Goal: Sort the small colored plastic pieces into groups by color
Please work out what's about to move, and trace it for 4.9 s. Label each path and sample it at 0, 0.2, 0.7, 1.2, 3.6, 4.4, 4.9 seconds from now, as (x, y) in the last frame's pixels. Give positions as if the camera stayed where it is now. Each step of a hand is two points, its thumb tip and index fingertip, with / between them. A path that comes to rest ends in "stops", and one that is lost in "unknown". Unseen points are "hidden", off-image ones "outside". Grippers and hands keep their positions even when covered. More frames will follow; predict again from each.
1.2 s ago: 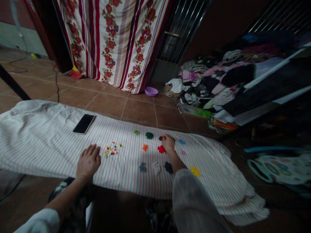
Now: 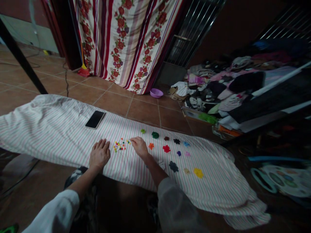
right hand: (133, 141)/(129, 141) (127, 143)/(124, 142) stops

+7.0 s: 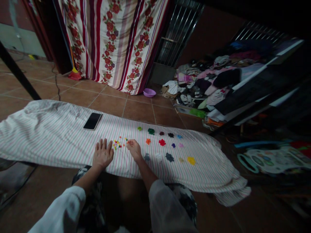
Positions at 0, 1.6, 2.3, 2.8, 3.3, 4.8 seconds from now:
small orange plastic piece: (127, 143) hidden (149, 142) hidden hidden hidden

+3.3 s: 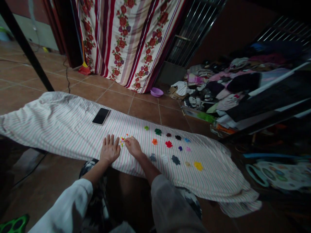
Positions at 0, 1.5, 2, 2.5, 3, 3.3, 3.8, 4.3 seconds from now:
small yellow plastic piece: hidden (127, 143) (138, 146) (153, 151) (168, 157) (179, 160) (204, 172) (202, 169)
right hand: (126, 142)/(123, 142) (129, 141)/(127, 142) (139, 145)/(137, 145) unknown

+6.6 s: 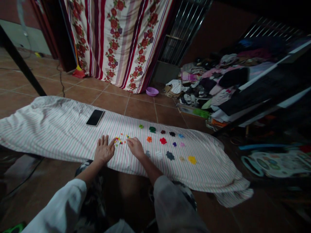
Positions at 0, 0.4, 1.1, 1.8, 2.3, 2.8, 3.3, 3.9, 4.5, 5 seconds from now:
small lime green plastic piece: hidden hidden hidden (118, 139) (120, 136) (134, 132) (143, 128) stops
right hand: (128, 143)/(126, 141) (121, 137)/(119, 139) (119, 138)/(119, 138) (117, 139)/(119, 138) (120, 138)/(121, 137) (134, 132)/(133, 132) (144, 129)/(141, 127) (145, 126)/(141, 125) stops

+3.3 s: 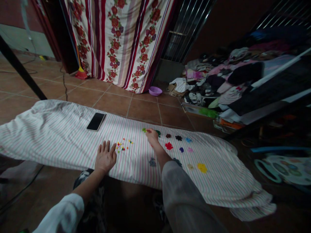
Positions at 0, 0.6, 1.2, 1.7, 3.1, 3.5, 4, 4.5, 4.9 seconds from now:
small yellow plastic piece: hidden hidden hidden hidden (131, 143) (138, 144) (165, 148) (195, 162) (203, 166)
right hand: (147, 133)/(145, 131) (148, 130)/(144, 128) (148, 130)/(144, 129) (146, 130)/(143, 129) (133, 145)/(131, 144) (138, 146)/(137, 144) (167, 151)/(164, 148) (198, 164)/(195, 160) (206, 169)/(201, 165)

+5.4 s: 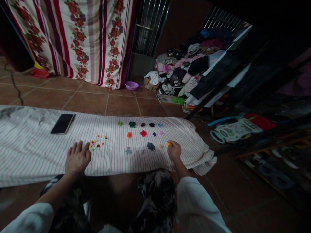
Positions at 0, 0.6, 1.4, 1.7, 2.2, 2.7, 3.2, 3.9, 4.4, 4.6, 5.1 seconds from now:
small orange plastic piece: hidden hidden hidden hidden (103, 142) (104, 142) (105, 141) (123, 133) (132, 134) stops
right hand: (171, 146)/(167, 143) (165, 141)/(162, 140) (119, 141)/(115, 140) (109, 144)/(105, 143) (105, 144)/(103, 142) (105, 143)/(103, 143) (106, 143)/(104, 143) (124, 134)/(123, 132) (135, 136)/(131, 133) stops

